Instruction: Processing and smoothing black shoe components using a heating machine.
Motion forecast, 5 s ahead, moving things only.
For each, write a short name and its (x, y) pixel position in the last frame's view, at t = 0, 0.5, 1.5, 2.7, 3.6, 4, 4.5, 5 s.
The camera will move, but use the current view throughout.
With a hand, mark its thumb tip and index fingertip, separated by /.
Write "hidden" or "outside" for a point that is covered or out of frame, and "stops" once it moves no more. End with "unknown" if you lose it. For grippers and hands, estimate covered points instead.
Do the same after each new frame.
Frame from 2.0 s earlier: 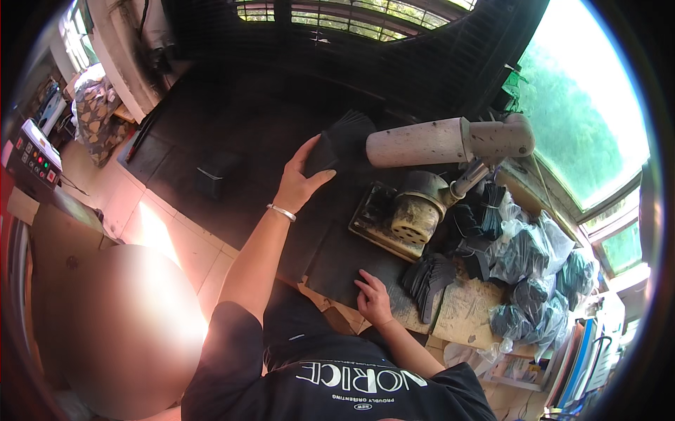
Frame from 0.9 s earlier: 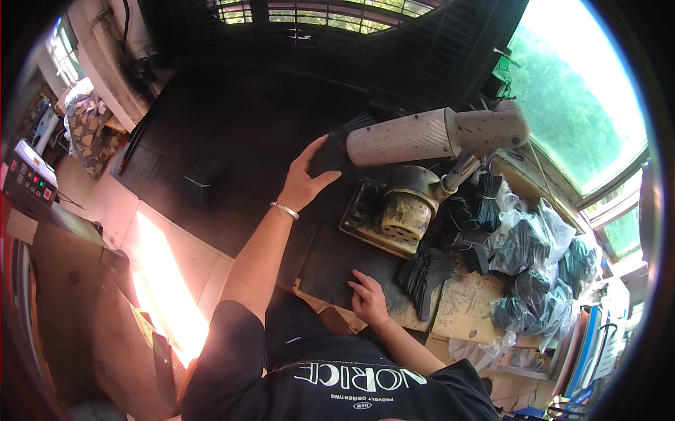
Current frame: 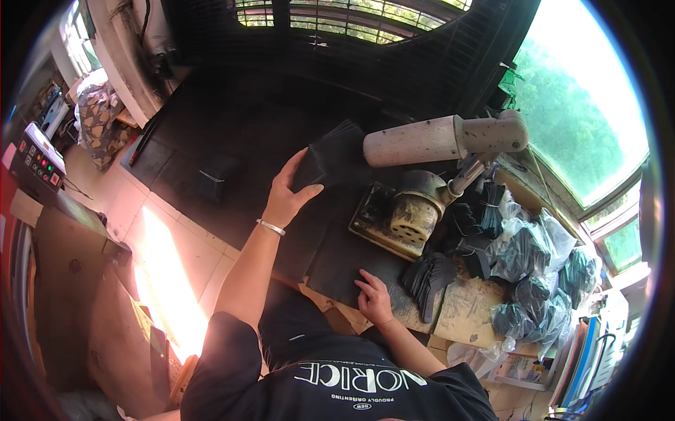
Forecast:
stack of black shoe pieces: (332, 155) (343, 157) (349, 161) (345, 167) (348, 169) (340, 173) (339, 177) (357, 172)
left hand: (321, 188)/(310, 151) (339, 186)/(328, 149) (347, 186)/(339, 150) (340, 192)/(332, 154) (344, 193)/(337, 156) (329, 202)/(319, 162) (328, 206)/(319, 167) (352, 193)/(344, 156)

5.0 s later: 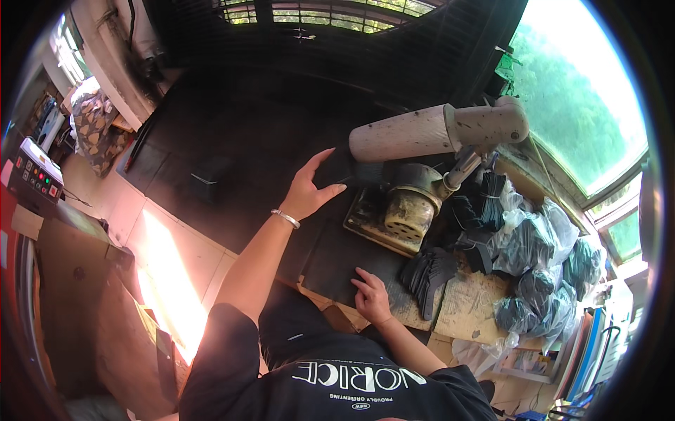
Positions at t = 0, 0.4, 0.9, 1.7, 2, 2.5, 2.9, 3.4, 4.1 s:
stack of black shoe pieces: (348, 167) (353, 170) (336, 174) (346, 171) (350, 170) (339, 174) (332, 176) (321, 180) (313, 218)
left hand: (343, 189)/(333, 151) (347, 190)/(339, 152) (323, 203)/(312, 162) (337, 191)/(334, 152) (343, 187)/(342, 149) (332, 193)/(329, 155) (324, 197)/(318, 157) (314, 206)/(305, 163) (282, 244)/(284, 210)

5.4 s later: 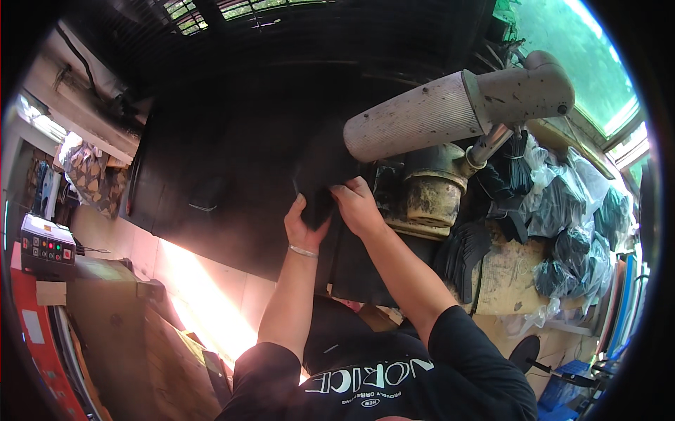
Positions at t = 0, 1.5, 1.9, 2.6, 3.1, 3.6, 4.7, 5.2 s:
stack of black shoe pieces: (321, 179) (330, 231) (286, 237) (272, 237) stops
stack of black shoe pieces: (462, 254) (462, 254) (462, 254) (458, 251) (459, 237) (439, 283) (410, 273) (427, 265)
left hand: (297, 197)/(310, 178) (330, 265)/(312, 242) (272, 237)/(273, 236) (424, 261)/(412, 236) (459, 249)/(437, 239) (444, 273)/(446, 276) (416, 289)/(420, 266) (427, 286)/(419, 247)
right hand: (331, 187)/(325, 165) (337, 266)/(327, 233) (368, 298)/(357, 283) (453, 285)/(473, 263) (458, 267)/(464, 242) (441, 278)/(450, 254) (422, 286)/(425, 254) (441, 281)/(456, 245)

